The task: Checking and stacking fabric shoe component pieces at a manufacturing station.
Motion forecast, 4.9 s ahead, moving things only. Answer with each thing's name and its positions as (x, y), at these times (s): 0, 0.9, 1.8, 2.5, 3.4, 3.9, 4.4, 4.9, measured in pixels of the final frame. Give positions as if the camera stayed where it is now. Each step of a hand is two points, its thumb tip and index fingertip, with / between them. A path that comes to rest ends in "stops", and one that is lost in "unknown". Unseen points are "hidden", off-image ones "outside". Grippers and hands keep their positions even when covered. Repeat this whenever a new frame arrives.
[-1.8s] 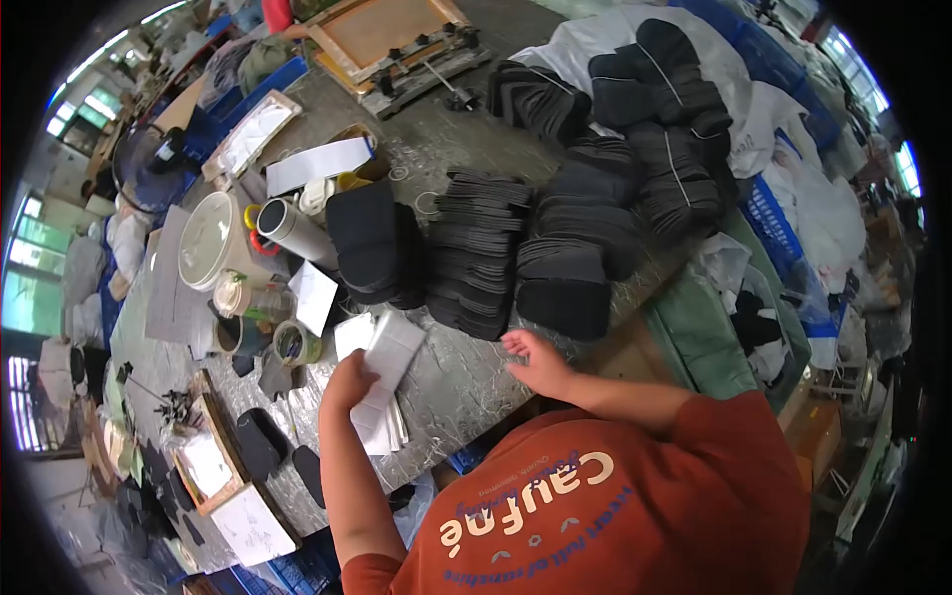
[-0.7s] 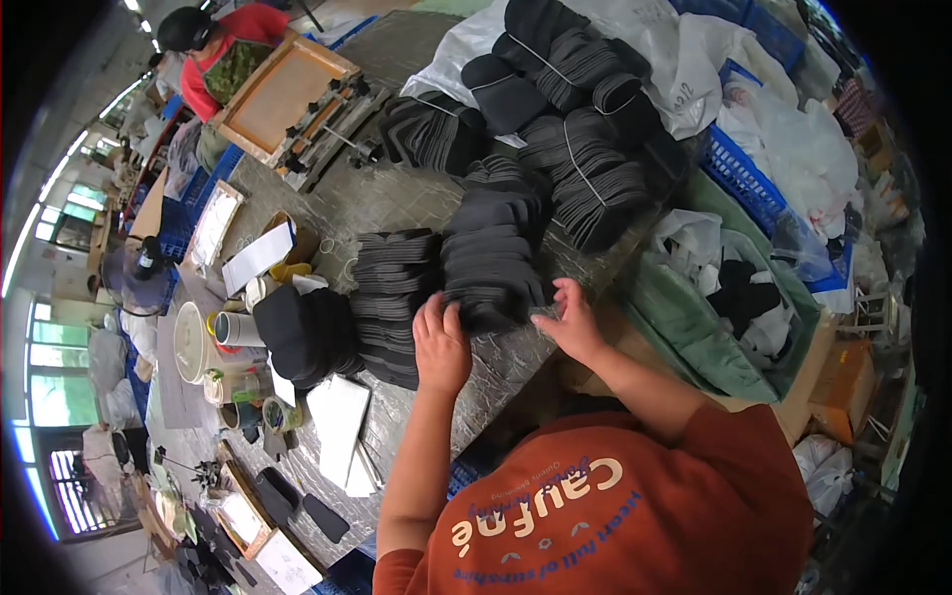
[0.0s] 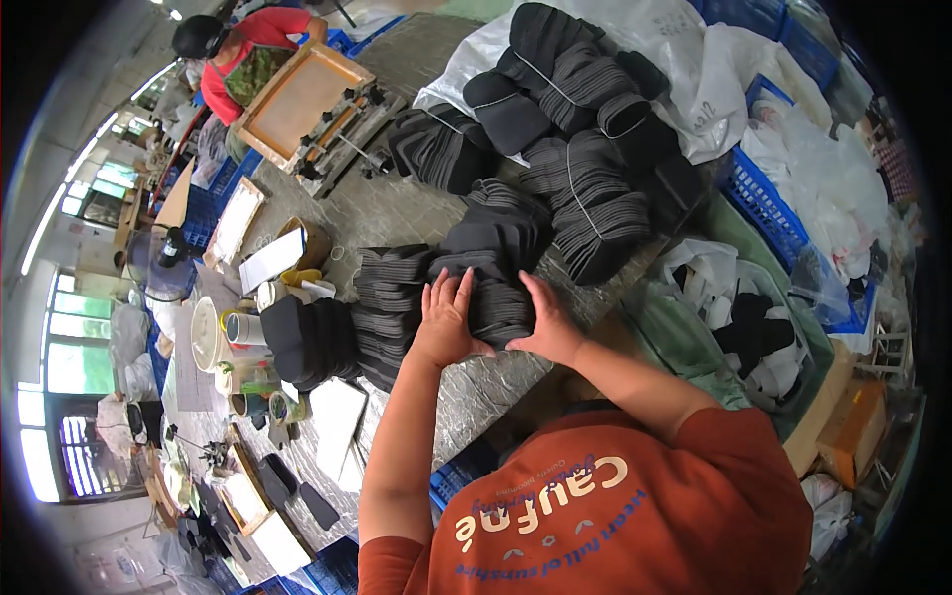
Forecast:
stack of black fabric pieces: (498, 305) (499, 357) (498, 345) (497, 332) (476, 386) stops
left hand: (486, 356)/(467, 269) (493, 385)/(488, 367) (474, 343)/(466, 303) (479, 337)/(467, 300) (427, 395)/(432, 380) (449, 387)/(425, 379) (426, 391)/(445, 373) (447, 382)/(442, 368)
right hand: (510, 348)/(521, 275) (504, 364)/(520, 309) (536, 372)/(490, 314) (534, 361)/(492, 295) (483, 368)/(482, 325) (482, 337)/(477, 334) (473, 366)/(482, 333) (485, 375)/(474, 354)

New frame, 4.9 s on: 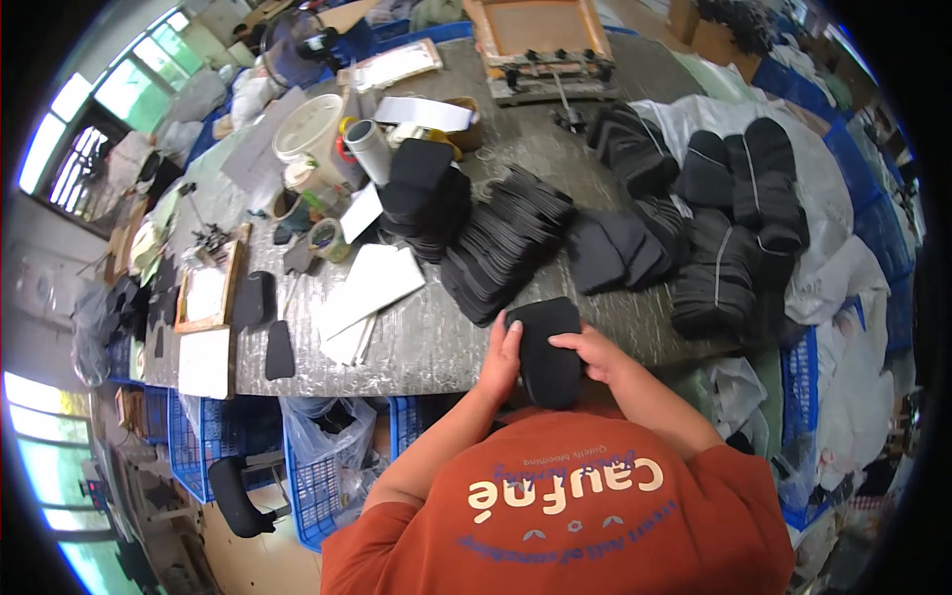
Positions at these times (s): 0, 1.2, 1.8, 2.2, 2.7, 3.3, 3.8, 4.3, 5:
stack of black fabric pieces: (544, 351) (550, 327) (526, 303) stops
white label sheet: (378, 286) (403, 287) (400, 298) (446, 313) (466, 332) (470, 333) (454, 323) stops
small white label: hidden hidden hidden hidden hidden (513, 318) (547, 316) stops
left hand: (510, 326)/(504, 313) (402, 292)/(392, 275) (391, 289)/(387, 287) (455, 299)/(451, 303) (483, 305)/(481, 314) (474, 297)/(469, 308) (506, 356)/(509, 349) stops
right hand: (549, 343)/(545, 321) (566, 329)/(588, 294) (501, 331)/(511, 302) (472, 316)/(475, 297) (503, 330)/(504, 318) (524, 325)/(528, 320) (557, 314)/(557, 313) (554, 317)/(555, 316) (559, 314)/(576, 300)

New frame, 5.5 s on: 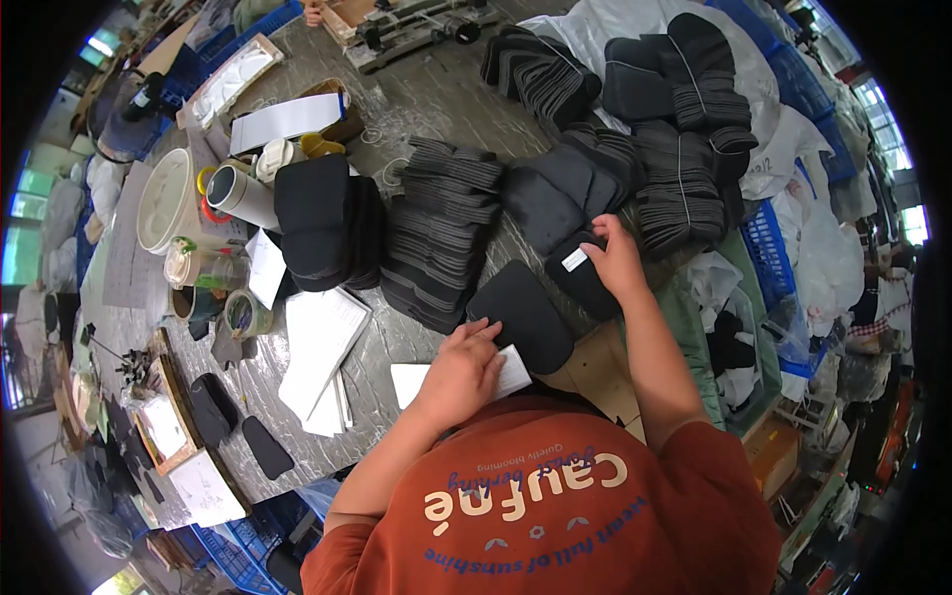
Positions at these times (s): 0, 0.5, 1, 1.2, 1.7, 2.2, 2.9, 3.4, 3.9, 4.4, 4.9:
white label sheet: (454, 381) (471, 393) (493, 394) (425, 369) (424, 373) (424, 372) (423, 374) (427, 388) (484, 367) (482, 389) (489, 381)
black fabric piece: (522, 315) (522, 315) (522, 315) (522, 315) (522, 315) (522, 315) (522, 315) (523, 314) (587, 279) stops
small white label: hidden hidden (521, 303) (513, 300) (509, 301) (508, 301) (510, 297) (512, 295) (572, 268) stops
left hand: (499, 361)/(490, 359) (485, 344)/(482, 357) (504, 360)/(495, 354) (502, 359)/(498, 349) (503, 360)/(500, 350) (506, 357)/(500, 348) (505, 363)/(501, 353) (505, 370)/(501, 363) (487, 342)/(481, 344) (483, 340)/(486, 350) (471, 336)/(467, 341)
right hand: (586, 240)/(596, 227) (501, 364)/(499, 352) (530, 295)/(531, 291) (519, 289)/(520, 288) (516, 291)/(518, 290) (515, 290)/(516, 289) (522, 289)/(535, 268) (527, 278)/(537, 273) (525, 327)/(530, 308) (505, 360)/(506, 358) (520, 318)/(524, 315)

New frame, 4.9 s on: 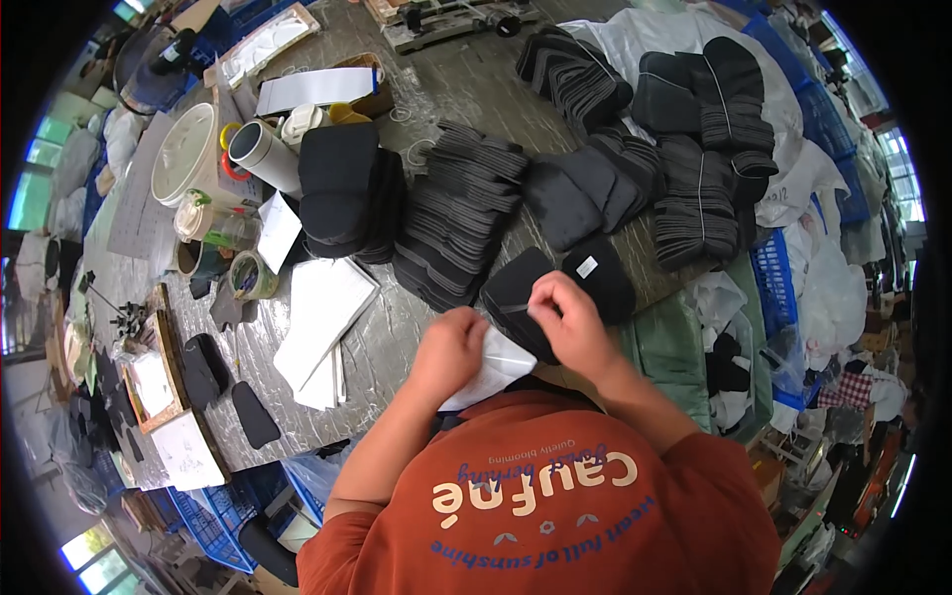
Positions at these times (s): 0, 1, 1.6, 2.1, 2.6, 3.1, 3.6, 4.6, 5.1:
white label sheet: (491, 369) (483, 388) (484, 387) (499, 355) (504, 356) (430, 348) (468, 370) (435, 344) (432, 351)
black fabric piece: (521, 296) (521, 296) (541, 304) (603, 275) stops
black fabric piece: hidden hidden hidden (520, 282) (520, 282) (520, 282) (520, 282) (520, 282) (537, 308)
small white label: (512, 308) (520, 284) (529, 276) (591, 254) stops
small white label: hidden hidden hidden hidden hidden (494, 327) (543, 289) (522, 294) (524, 292)
left hand: (479, 322)/(474, 327) (509, 346)/(510, 334) (511, 353)/(506, 346) (502, 320)/(500, 317) (500, 345)/(505, 325) (488, 341)/(497, 323) (502, 360)/(497, 353) stops
right hand: (531, 309)/(536, 306) (528, 277)/(533, 266) (541, 262)/(554, 259) (512, 326)/(515, 314) (519, 316)/(516, 313) (504, 343)/(512, 311) (553, 283)/(554, 281) (529, 289)/(540, 267) (535, 278)/(547, 269)

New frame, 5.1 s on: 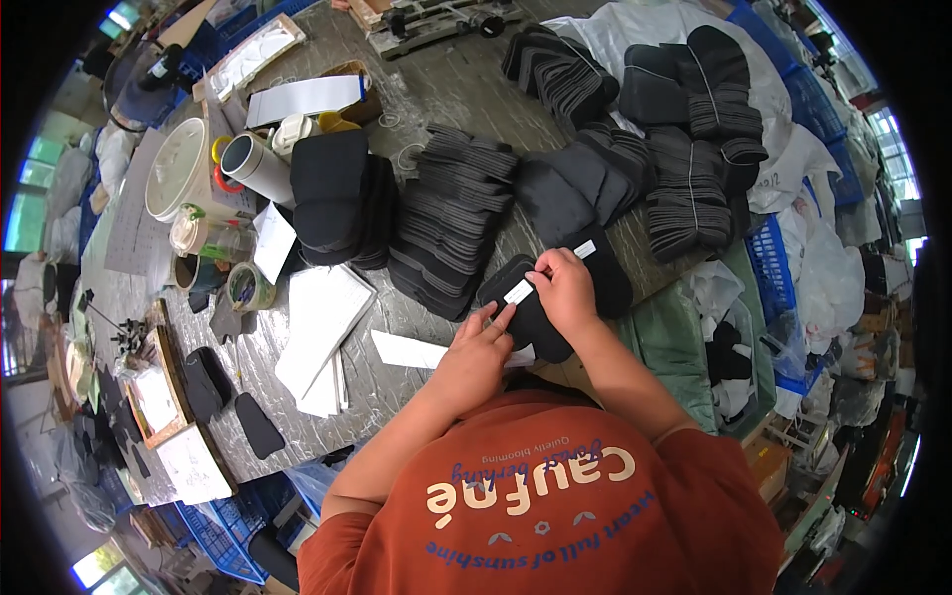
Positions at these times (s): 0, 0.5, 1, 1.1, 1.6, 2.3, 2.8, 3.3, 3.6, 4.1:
white label sheet: (431, 354) (433, 363) (492, 347) (497, 336) (485, 341) (451, 352) (449, 354) (447, 353) (447, 355) (500, 346)
black fabric piece: (533, 306) (553, 299) (596, 277) (596, 277) (596, 277) (596, 277) (596, 277) (596, 277) (596, 277) hidden
black fabric piece: hidden hidden (533, 299) (533, 299) (533, 299) (533, 299) (533, 299) (533, 299) (530, 308) (596, 270)
small white label: (519, 292) (544, 269) (578, 261) (578, 261) (578, 261) (578, 261) (578, 261) (578, 261) (578, 261) hidden
left hand: (498, 360)/(501, 349) (497, 363)/(498, 355) (481, 310)/(475, 299) (480, 309)/(466, 289) (480, 323)/(474, 325) (504, 355)/(501, 344) (504, 354)/(501, 343) (504, 354)/(503, 342) (503, 354)/(504, 345) (493, 324)/(488, 327)
right hand: (529, 277)/(541, 267) (562, 252)/(574, 250) (497, 358)/(501, 322) (503, 361)/(505, 330) (513, 332)/(520, 321) (524, 284)/(524, 283) (522, 283)/(524, 281) (523, 285)/(539, 261) (529, 276)/(543, 265) (551, 286)/(557, 274)

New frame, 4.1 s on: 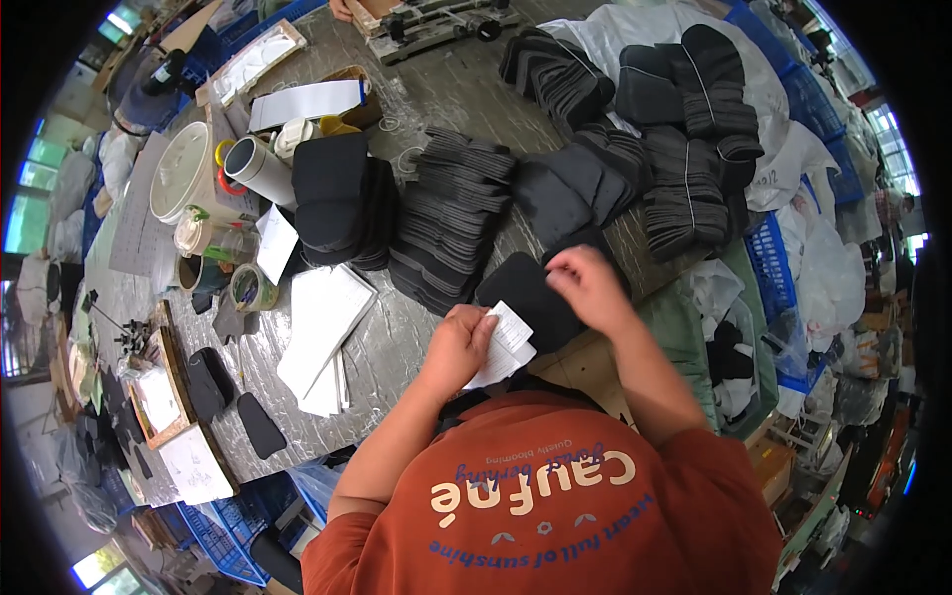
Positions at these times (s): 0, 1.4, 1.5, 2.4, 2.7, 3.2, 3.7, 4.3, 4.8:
white label sheet: (500, 345) (448, 353) (448, 353) (481, 353) (462, 362) (459, 362) (458, 361) (489, 369) (480, 364)
black fabric piece: (528, 299) (528, 299) (525, 304) (593, 270) (593, 270) (593, 270) (593, 270) hidden hidden
black fabric piece: hidden hidden hidden (522, 304) (522, 304) (522, 304) (522, 304) (585, 269) (591, 267)
small white label: hidden (511, 288) (511, 287) (576, 250) (576, 250) (576, 250) (576, 250) hidden hidden
small white label: hidden hidden hidden (516, 294) (509, 287) (509, 287) (509, 286) (577, 245) (577, 244)
small white label: hidden hidden hidden hidden hidden hidden hidden (510, 323) (515, 290)
left hand: (493, 323)/(488, 327) (506, 347)/(502, 337) (505, 347)/(501, 337) (489, 325)/(483, 324) (501, 346)/(496, 336) (500, 346)/(500, 334) (495, 345)/(497, 333) (495, 338)/(494, 331) (483, 328)/(469, 339)
right hand: (550, 285)/(557, 273) (516, 278)/(530, 257) (522, 269)/(534, 255) (523, 293)/(527, 290) (517, 280)/(519, 280) (514, 280)/(519, 279) (519, 278)/(531, 259) (598, 233)/(607, 220) (526, 285)/(529, 284)

